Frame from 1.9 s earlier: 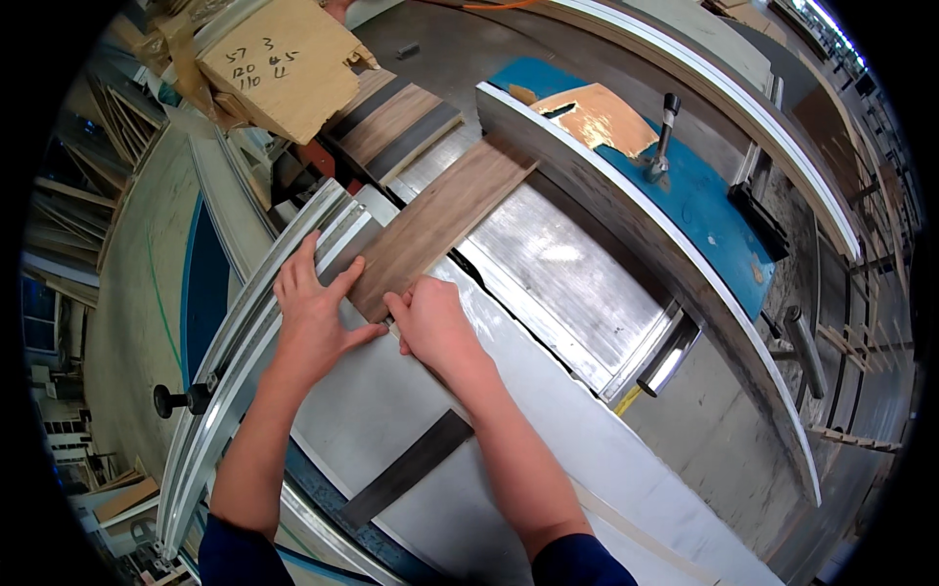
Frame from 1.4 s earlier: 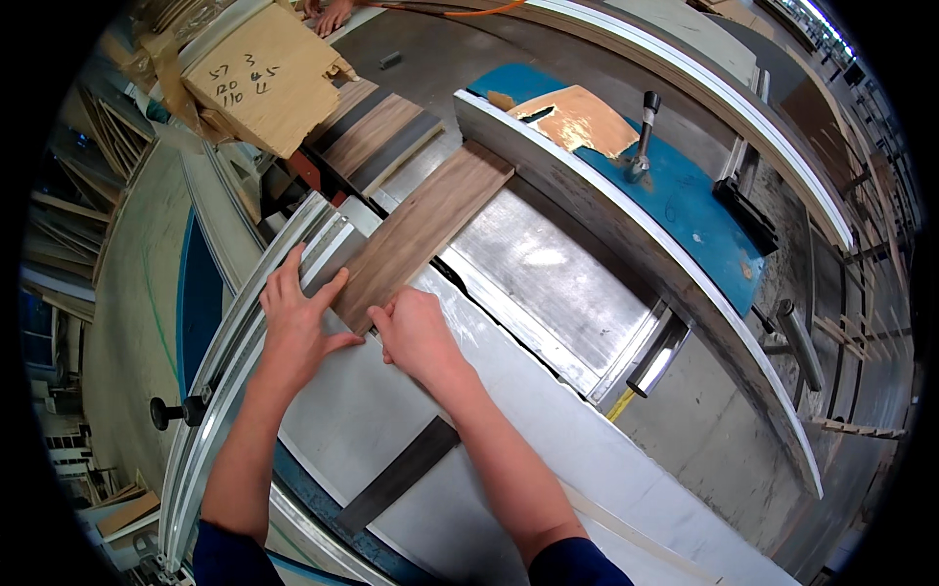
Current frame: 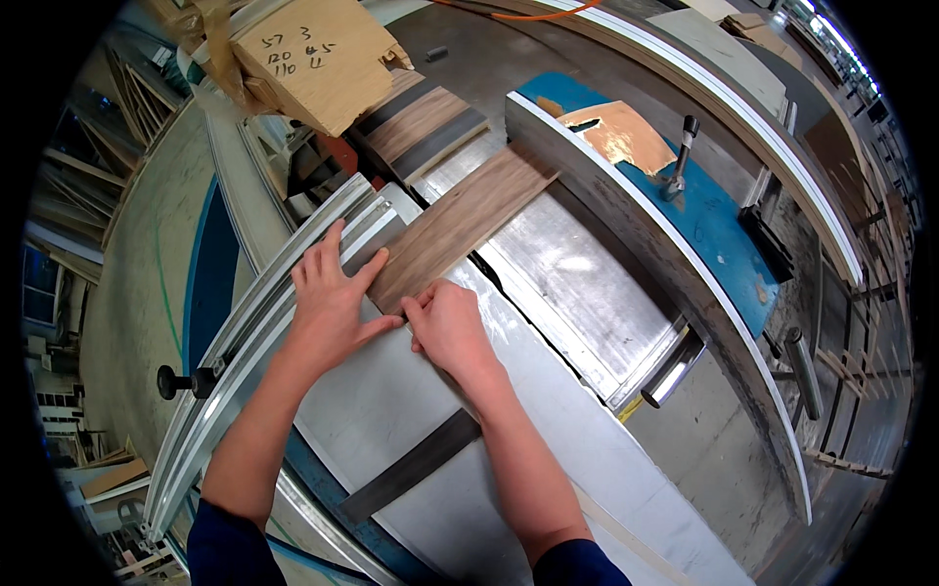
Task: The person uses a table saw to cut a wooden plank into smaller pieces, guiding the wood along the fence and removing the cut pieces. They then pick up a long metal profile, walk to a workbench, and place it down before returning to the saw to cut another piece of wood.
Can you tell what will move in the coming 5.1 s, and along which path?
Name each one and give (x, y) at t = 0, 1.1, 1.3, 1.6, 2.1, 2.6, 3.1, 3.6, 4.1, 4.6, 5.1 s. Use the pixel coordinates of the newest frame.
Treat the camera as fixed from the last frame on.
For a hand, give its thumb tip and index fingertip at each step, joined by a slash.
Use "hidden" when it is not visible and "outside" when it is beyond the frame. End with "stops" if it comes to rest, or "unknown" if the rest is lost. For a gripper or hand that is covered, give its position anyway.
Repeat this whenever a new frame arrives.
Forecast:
brown wood-grain strip: (448, 220) (448, 221) (449, 215) (447, 215) (449, 217) (450, 219) (449, 215) (444, 210) (424, 189) (405, 169) (355, 195)
brown wood-grain strip: (467, 239) (469, 239) (468, 236) (466, 235) (467, 237) (470, 238) (468, 235) (463, 229) (442, 207) (422, 186) (372, 209)
long sliding saw table with crosscut fence: (511, 439) (511, 439) (511, 439) (511, 439) (511, 439) (511, 439) (511, 439) (508, 435) (485, 412) (461, 386) (446, 377)
left hand: (391, 323)/(381, 257) (390, 320)/(384, 262) (392, 316)/(383, 262) (392, 317)/(385, 261) (364, 312)/(381, 266) (373, 318)/(384, 270) (395, 318)/(383, 257) (393, 305)/(379, 251) (374, 279)/(362, 229) (354, 255)/(344, 208) (346, 241)/(336, 197)
right hand: (407, 299)/(420, 315) (409, 296)/(421, 312) (408, 296)/(420, 312) (405, 299)/(418, 312) (407, 299)/(418, 317) (407, 297)/(421, 312) (410, 294)/(417, 316) (407, 288)/(408, 314) (385, 265)/(389, 288) (366, 241)/(369, 263) (357, 228)/(361, 247)

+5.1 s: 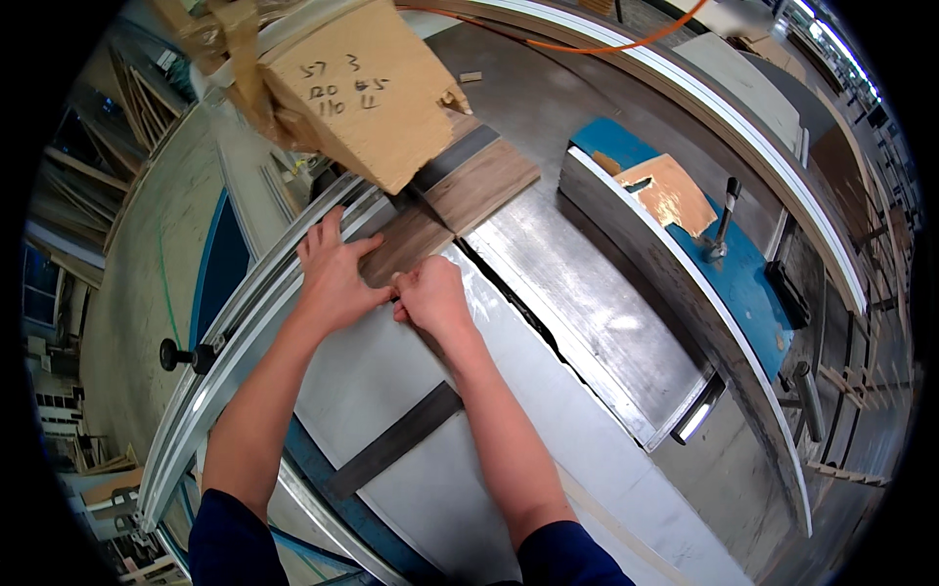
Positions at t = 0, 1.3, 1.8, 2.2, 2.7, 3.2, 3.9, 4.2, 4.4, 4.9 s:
brown wood-grain strip: (398, 239) (484, 478) stops
brown wood-grain strip: (417, 255) (503, 500) stops
dark gray wood strip: (396, 439) (513, 491) (464, 292) (458, 274) (473, 254) (482, 248) (492, 243) (497, 237) (497, 238) (486, 235)
long sliding saw table with crosscut fence: (494, 425) (542, 513) stops
left hand: (390, 289)/(376, 240) (471, 530)/(476, 477) (439, 352)/(419, 313) (404, 347)/(401, 317) (421, 326)/(420, 298) (435, 317)/(430, 291) (436, 318)/(439, 293) (443, 313)/(445, 286) (445, 309)/(442, 283) (440, 308)/(434, 282)
right hand: (401, 275)/(406, 295) (563, 486)/(562, 458) (472, 369)/(483, 336) (426, 341)/(449, 297) (421, 333)/(448, 291) (442, 354)/(441, 339) (436, 346)/(451, 294) (438, 345)/(456, 291) (441, 341)/(457, 288) (435, 361)/(453, 298)

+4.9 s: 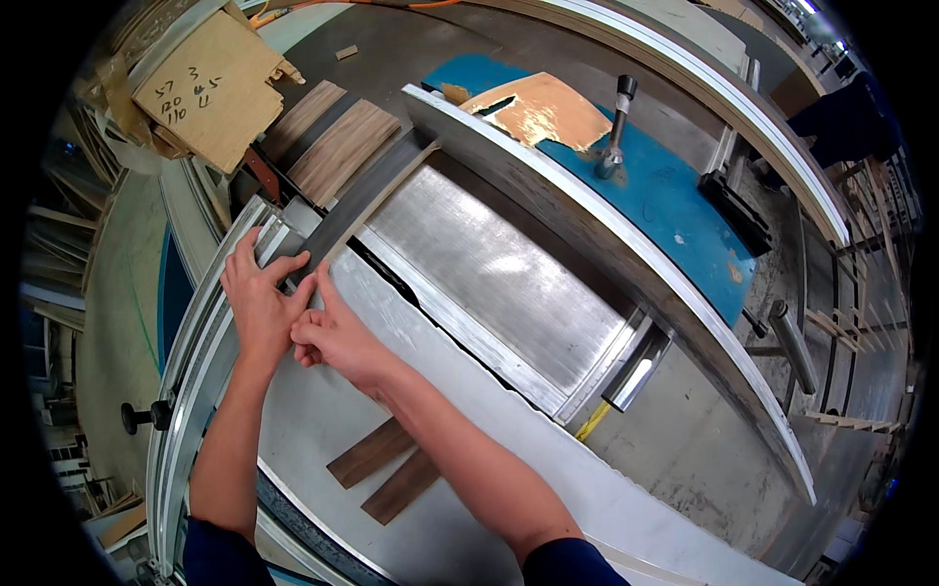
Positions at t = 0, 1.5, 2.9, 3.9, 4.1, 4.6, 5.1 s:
brown wood-grain strip: (371, 453) (371, 453) (371, 453) (313, 428) (373, 496) outside outside
brown wood-grain strip: (402, 486) (402, 486) (402, 486) (334, 466) (395, 510) outside outside
dark gray wood strip: (357, 201) (318, 182) (246, 213) (232, 455) (333, 577) outside outside
long sliding saw table with crosscut fence: (448, 481) (423, 454) (402, 428) (504, 558) (595, 554) outside outside
left hand: (309, 280)/(299, 255) (294, 257)/(285, 236) (291, 245)/(282, 225) (357, 427)/(319, 371) (404, 484)/(360, 432) outside outside
right hand: (297, 332)/(328, 270) (280, 301)/(311, 253) (372, 161)/(355, 146) outside/(549, 585) outside outside outside

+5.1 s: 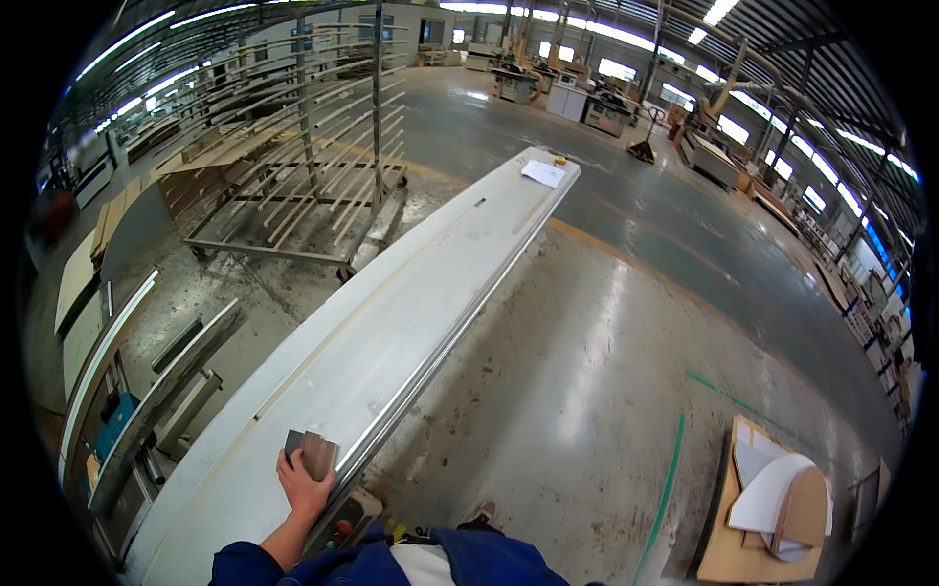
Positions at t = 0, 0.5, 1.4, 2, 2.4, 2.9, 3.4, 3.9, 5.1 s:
brown wood-grain strip: (312, 451) (343, 411) hidden hidden hidden hidden hidden (494, 164) (494, 164)
brown wood-grain strip: (327, 459) (358, 411) hidden hidden hidden hidden hidden (497, 168) (497, 168)
dark gray wood strip: (295, 444) (326, 412) hidden hidden hidden hidden hidden (491, 163) (491, 163)
long sliding saw table with crosscut fence: (384, 322) (335, 378) (471, 241) (475, 232) (477, 242) (470, 260) (502, 215) stops
left hand: (333, 474)/(299, 450) (371, 426)/(330, 420) (535, 260)/(527, 246) (544, 207)/(535, 200) (518, 180)/(510, 180) (523, 192)/(517, 194) (534, 207)/(529, 208) stops
right hand: (541, 571)/(544, 568) (556, 429)/(553, 427) (578, 380)/(577, 384) (635, 285)/(634, 289) (631, 252)/(630, 257) (607, 199)/(606, 202) (566, 170)/(567, 164) stops

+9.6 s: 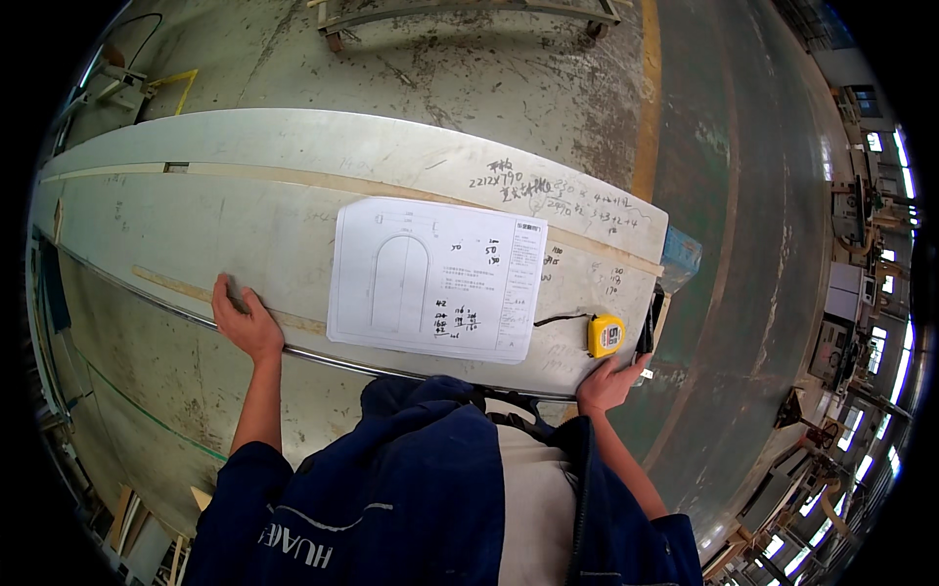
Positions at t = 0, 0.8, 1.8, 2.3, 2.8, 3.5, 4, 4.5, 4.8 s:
left hand: (246, 289)/(224, 273) (244, 294)/(239, 296) (244, 291)/(241, 300) (246, 288)/(246, 300) (248, 286)/(249, 289) (650, 380)/(645, 370) (671, 359)/(664, 354) (740, 290)/(731, 286) (718, 221)/(706, 218)
right hand: (616, 357)/(649, 354) (618, 357)/(649, 354) (617, 357)/(649, 354) (614, 357)/(648, 354) (604, 348)/(641, 348) (659, 456)/(661, 452) (704, 414)/(704, 409) (749, 314)/(747, 309) (750, 238)/(745, 233)

